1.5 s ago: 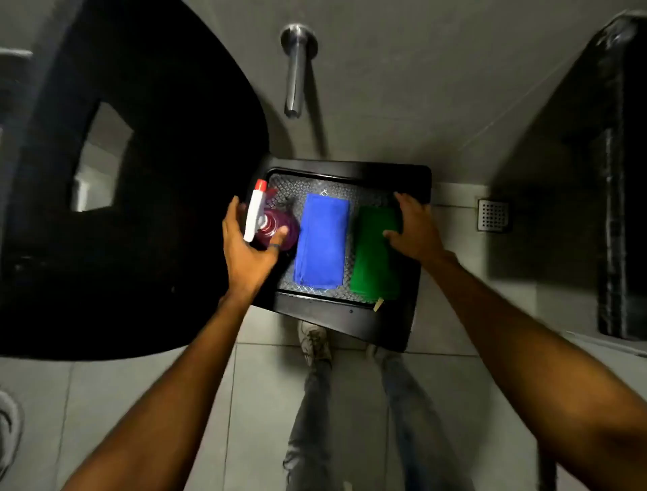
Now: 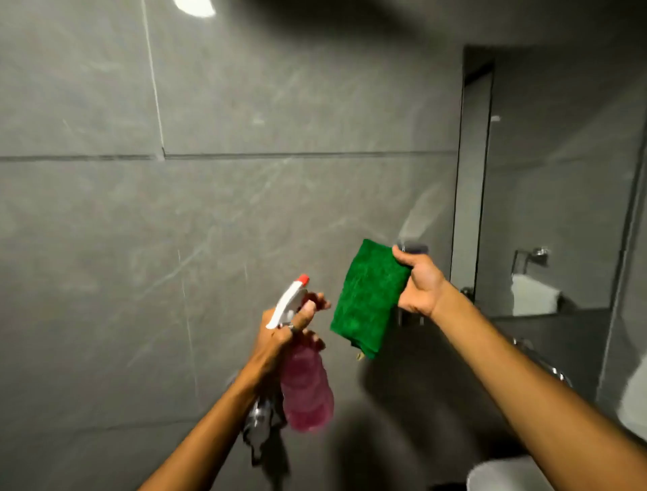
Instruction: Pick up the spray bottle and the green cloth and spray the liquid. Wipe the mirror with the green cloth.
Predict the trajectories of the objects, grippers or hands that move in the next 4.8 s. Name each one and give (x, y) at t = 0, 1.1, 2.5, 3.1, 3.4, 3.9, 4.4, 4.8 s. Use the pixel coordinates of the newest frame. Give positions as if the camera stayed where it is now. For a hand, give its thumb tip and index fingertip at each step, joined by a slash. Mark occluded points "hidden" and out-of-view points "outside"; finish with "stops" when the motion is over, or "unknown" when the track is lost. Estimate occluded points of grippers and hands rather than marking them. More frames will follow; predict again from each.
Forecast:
pink spray bottle: (303, 370) (354, 373) outside outside outside hidden hidden hidden
green cloth: (370, 297) (410, 246) outside outside outside (493, 431) (543, 305) (477, 281)
left hand: (320, 312)/(308, 279) (371, 285)/(368, 270) outside outside outside (476, 449)/(480, 439) (475, 236)/(468, 226) (441, 212)/(447, 181)
right hand: (389, 253)/(370, 260) (429, 190)/(405, 203) outside outside outside (525, 447)/(496, 411) (576, 297)/(549, 282) (458, 277)/(472, 257)

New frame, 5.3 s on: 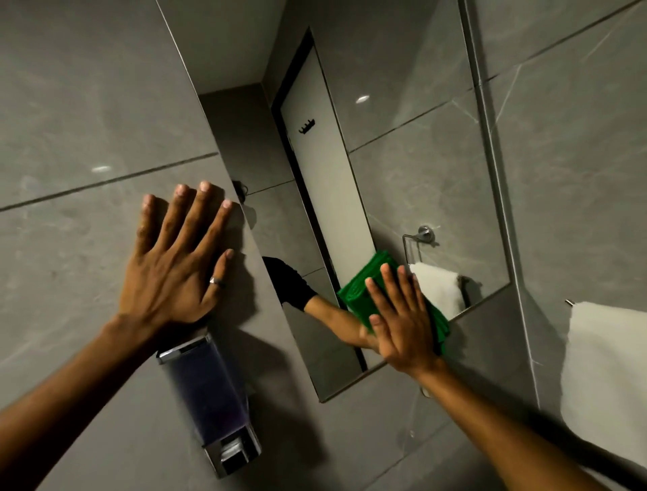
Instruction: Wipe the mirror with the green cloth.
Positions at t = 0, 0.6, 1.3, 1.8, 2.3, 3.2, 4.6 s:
green cloth: (396, 306) (473, 248) (318, 235) (462, 152) (308, 96) (436, 14) outside
left hand: (228, 256)/(221, 199) (227, 254)/(221, 199) (212, 206)/(194, 154) (216, 199)/(194, 144) (205, 185)/(173, 130) (185, 91)/(144, 29) outside
right hand: (374, 310)/(372, 274) (475, 226)/(487, 204) (290, 238)/(286, 195) (458, 121)/(472, 95) (271, 59)/(287, 13) outside outside

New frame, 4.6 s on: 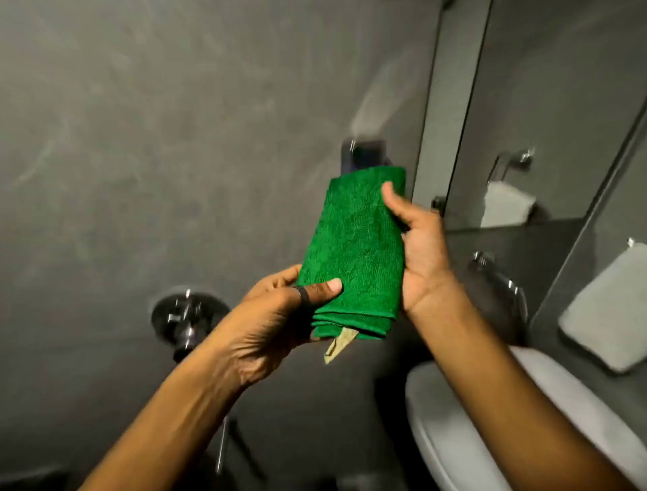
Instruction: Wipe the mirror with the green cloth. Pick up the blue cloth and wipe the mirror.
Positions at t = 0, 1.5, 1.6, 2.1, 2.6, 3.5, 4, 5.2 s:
green cloth: (356, 253) outside outside outside hidden hidden hidden hidden
blue cloth: hidden outside outside (353, 423) (487, 250) (553, 193) (547, 148) (641, 76)
left hand: (341, 294)/(351, 277) outside outside (357, 442)/(333, 474) (449, 155)/(434, 157) (419, 73)/(433, 11) (421, 71)/(434, 6) outside
right hand: (377, 193)/(343, 204) outside outside (380, 412)/(344, 409) (531, 250)/(498, 233) (548, 187)/(567, 173) (541, 140)/(569, 118) (638, 53)/outside

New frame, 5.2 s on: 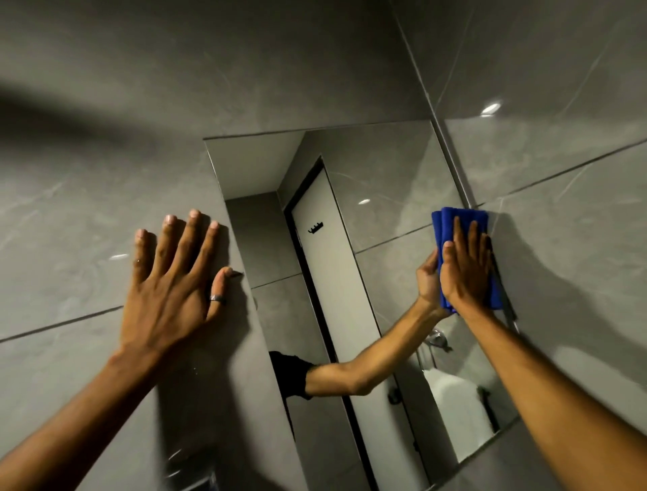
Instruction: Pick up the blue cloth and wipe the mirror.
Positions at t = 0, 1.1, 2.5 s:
blue cloth: (466, 258) (419, 177) outside
left hand: (225, 274)/(207, 222) (208, 249)/(184, 202) outside
right hand: (449, 245)/(462, 223) (401, 163)/(408, 139) outside

